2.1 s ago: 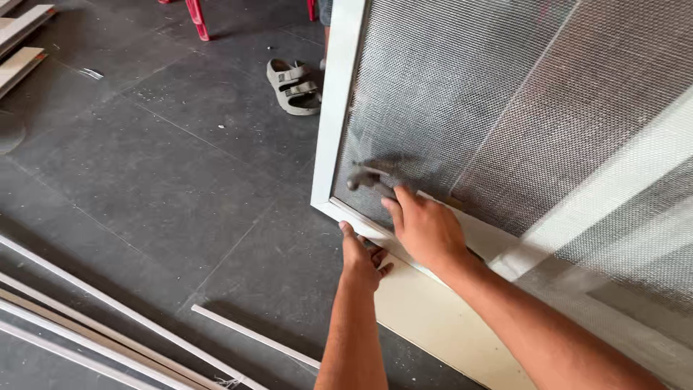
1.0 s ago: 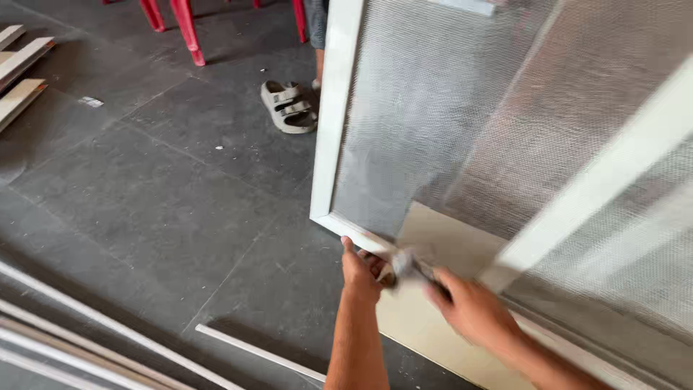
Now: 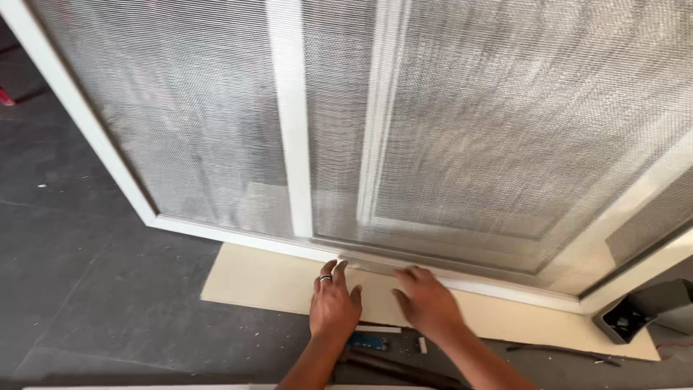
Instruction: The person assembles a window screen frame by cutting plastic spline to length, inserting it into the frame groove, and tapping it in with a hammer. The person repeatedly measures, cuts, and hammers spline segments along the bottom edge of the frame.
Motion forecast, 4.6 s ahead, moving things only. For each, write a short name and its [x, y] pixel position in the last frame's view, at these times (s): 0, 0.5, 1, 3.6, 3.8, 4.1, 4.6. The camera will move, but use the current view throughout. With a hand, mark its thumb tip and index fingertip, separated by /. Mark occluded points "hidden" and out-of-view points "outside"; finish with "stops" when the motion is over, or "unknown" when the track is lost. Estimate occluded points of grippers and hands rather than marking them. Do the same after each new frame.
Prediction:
white window screen frame with mesh: [368, 125] [368, 125] [396, 112] [261, 345] outside hidden [345, 314]
left hand: [357, 291]/[341, 265] [368, 297]/[358, 259] [423, 33]/outside unknown
right hand: [397, 291]/[399, 271] [464, 276]/[466, 268] outside/[669, 240] [462, 292]/[427, 287] [454, 301]/[437, 279] outside [449, 205]/[536, 117]

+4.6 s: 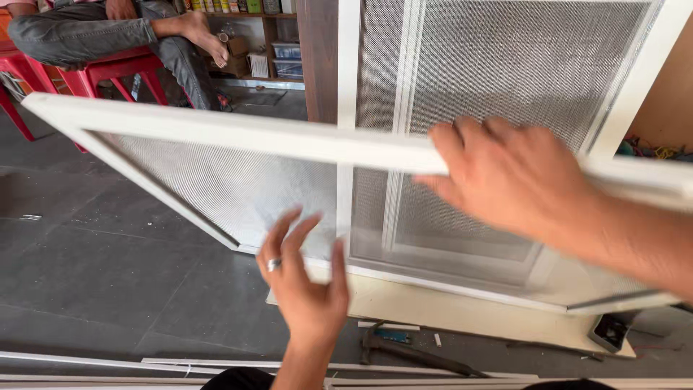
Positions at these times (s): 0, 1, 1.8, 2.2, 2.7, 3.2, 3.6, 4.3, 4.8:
claw hammer: [417, 355] [417, 355] [417, 355] [417, 355] [410, 343] [407, 350] stops
white window screen frame with mesh: [390, 211] [435, 120] [436, 170] stops
long white plastic spline strip: [346, 367] [346, 367] [346, 367] [346, 367] [346, 367] [387, 295] [365, 265] [368, 234] [341, 229]
left hand: [336, 249]/[314, 225] [255, 23]/[253, 37] [308, 221]/[281, 204] [373, 361]/[374, 332] [370, 346]/[362, 328] [356, 314]/[352, 304] [320, 285]/[317, 278] [316, 259]/[316, 261] [329, 258]/[328, 254]
right hand: [429, 180]/[459, 145] [650, 164]/[660, 164] [560, 234]/[599, 221] [444, 357]/[447, 347] [447, 370]/[444, 367] [459, 321]/[465, 309] [505, 297]/[512, 289] [510, 300]/[508, 300] [490, 290]/[481, 295]

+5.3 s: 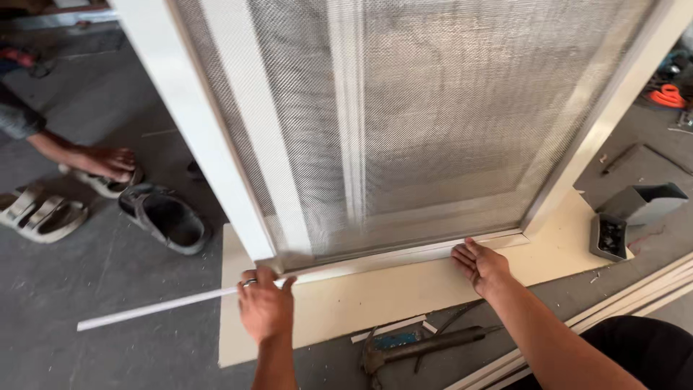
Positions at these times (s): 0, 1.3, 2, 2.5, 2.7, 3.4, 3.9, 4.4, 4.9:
blue cutting blade: [396, 339] hidden [310, 275] [308, 273] [308, 272] [353, 298] [446, 309] [425, 315] [414, 320]
long white plastic spline strip: [298, 276] [318, 267] [317, 264] [318, 264] [319, 264] [321, 266] [287, 368] [397, 327] [410, 321]
left hand: [292, 283]/[273, 284] [294, 275]/[279, 265] [303, 270]/[286, 261] [303, 270]/[286, 261] [303, 269]/[287, 261] [303, 276]/[285, 267] [297, 370]/[293, 360] [391, 327]/[382, 323] [395, 325]/[388, 329]
right hand: [469, 239]/[463, 244] [420, 325]/[413, 307] [315, 291]/[320, 283] [314, 290]/[320, 284] [311, 290]/[318, 280] [363, 323]/[366, 311] [456, 326]/[454, 313] [430, 330]/[432, 319] [421, 336]/[423, 321]

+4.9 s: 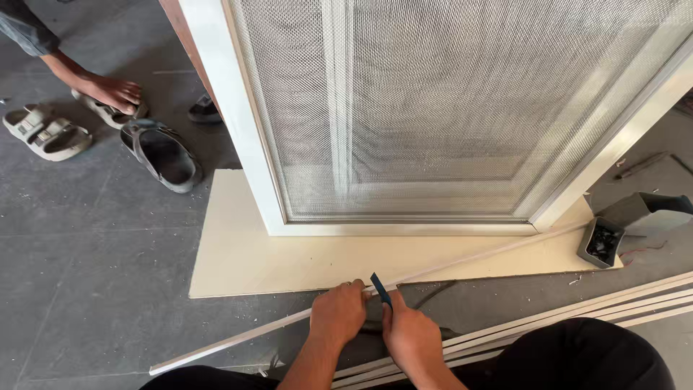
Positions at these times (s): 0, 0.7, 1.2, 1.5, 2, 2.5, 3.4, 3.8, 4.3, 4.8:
right hand: [386, 307]/[391, 293] [382, 310]/[390, 309] [382, 308]/[389, 310] [384, 312]/[391, 311] [387, 310]/[391, 306] [394, 317]/[394, 312] [399, 323]/[405, 320] [387, 314]/[394, 314] [388, 311]/[390, 305] [389, 304]/[388, 298]

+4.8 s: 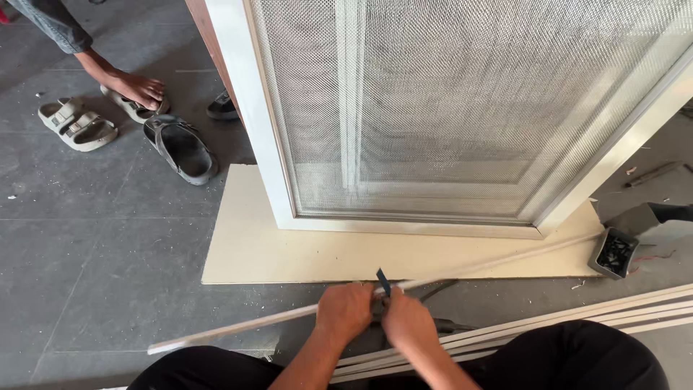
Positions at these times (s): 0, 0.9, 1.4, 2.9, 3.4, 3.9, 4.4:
blue cutting blade: [383, 283] [391, 288] [399, 284] [404, 288] stops
long white plastic spline strip: [384, 289] [434, 275] [432, 281] [444, 246] [461, 255] [428, 243] [423, 228]
left hand: [373, 295]/[367, 295] [387, 290]/[379, 280] [390, 281]/[385, 275] [311, 240]/[314, 232] [295, 231]/[302, 226] [281, 228]/[285, 223] [284, 226]/[269, 223]
right hand: [393, 301]/[393, 295] [402, 289]/[404, 273] [408, 282]/[406, 269] [470, 254]/[474, 243] [540, 234]/[531, 226] [511, 271]/[509, 248] [504, 230]/[501, 231]

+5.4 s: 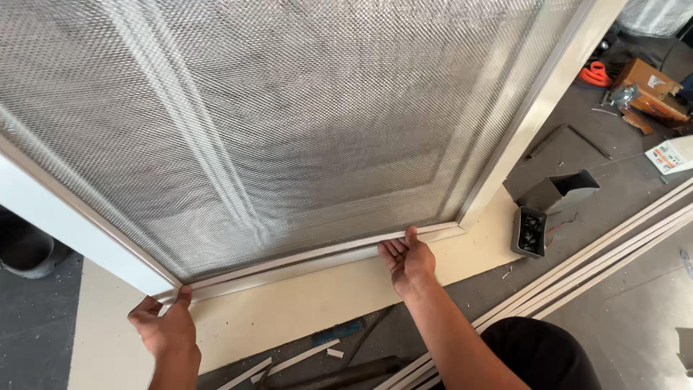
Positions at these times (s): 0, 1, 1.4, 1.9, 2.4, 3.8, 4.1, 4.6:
claw hammer: [346, 376] [346, 376] [346, 376] [346, 376] [354, 372] [410, 253] [418, 250] [398, 333]
long white plastic spline strip: [316, 256] [318, 258] [323, 255] [326, 253] stops
left hand: [189, 288]/[154, 303] [193, 286]/[157, 302] [194, 285]/[160, 301] [262, 284]/[246, 266] [281, 296]/[281, 260] [283, 272]/[280, 265] [288, 271]/[283, 262] [295, 271]/[288, 260]
right hand: [413, 228]/[398, 233] [368, 251]/[367, 243] [372, 255]/[362, 244] [371, 259]/[363, 249] outside/[316, 376] [378, 258]/[371, 244] [385, 252]/[382, 236] [373, 373]/[371, 345]

